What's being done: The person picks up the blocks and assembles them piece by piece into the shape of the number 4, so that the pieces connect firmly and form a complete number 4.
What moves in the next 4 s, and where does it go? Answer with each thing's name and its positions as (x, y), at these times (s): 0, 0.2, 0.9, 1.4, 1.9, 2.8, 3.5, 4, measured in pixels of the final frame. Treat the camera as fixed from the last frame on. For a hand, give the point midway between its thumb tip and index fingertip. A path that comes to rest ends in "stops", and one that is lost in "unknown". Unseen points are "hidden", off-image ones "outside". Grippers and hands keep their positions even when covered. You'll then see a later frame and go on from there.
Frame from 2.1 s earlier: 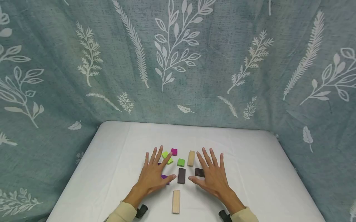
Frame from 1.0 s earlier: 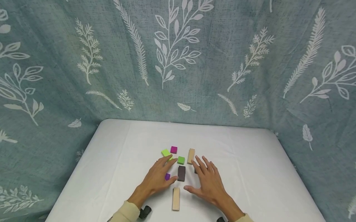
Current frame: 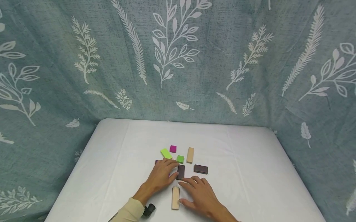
right hand: (183, 188) (182, 190) (180, 196) (180, 197) (181, 197) (182, 194) stops

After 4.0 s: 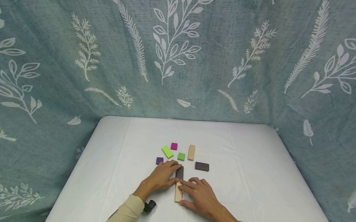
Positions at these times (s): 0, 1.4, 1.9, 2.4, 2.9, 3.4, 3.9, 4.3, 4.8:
right hand: (183, 191) (195, 169) (194, 161) (193, 157) (189, 154) (187, 154) (185, 155) (185, 155) (184, 158)

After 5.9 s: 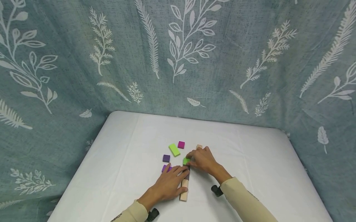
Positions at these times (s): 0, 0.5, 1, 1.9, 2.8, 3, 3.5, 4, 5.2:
dark brown rectangular block: (207, 165) (207, 165) (207, 165) (207, 165) (207, 165) (207, 165) (209, 166) (208, 165) (201, 163)
right hand: (190, 160) (190, 159) (191, 160) (200, 160) (212, 164) (212, 165) (213, 165) (212, 165) (204, 162)

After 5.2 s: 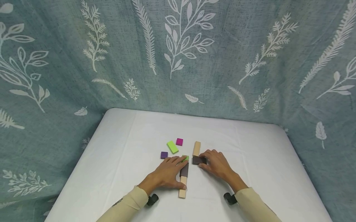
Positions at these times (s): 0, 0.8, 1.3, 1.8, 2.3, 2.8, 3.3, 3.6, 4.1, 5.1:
right hand: (203, 159) (199, 159) (199, 159) (199, 159) (198, 159) (201, 155) (203, 148) stops

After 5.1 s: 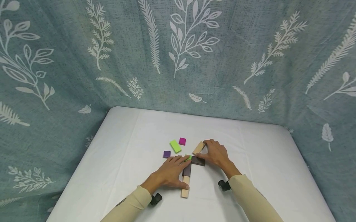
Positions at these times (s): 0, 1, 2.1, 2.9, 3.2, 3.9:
light wooden rectangular block: (199, 148) (198, 147) (191, 146) stops
right hand: (204, 147) (203, 145) (196, 145) stops

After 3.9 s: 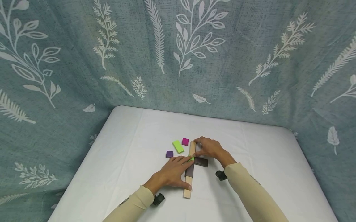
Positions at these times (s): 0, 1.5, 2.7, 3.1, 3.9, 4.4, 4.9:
right hand: (197, 147) (194, 162) (194, 163) unknown

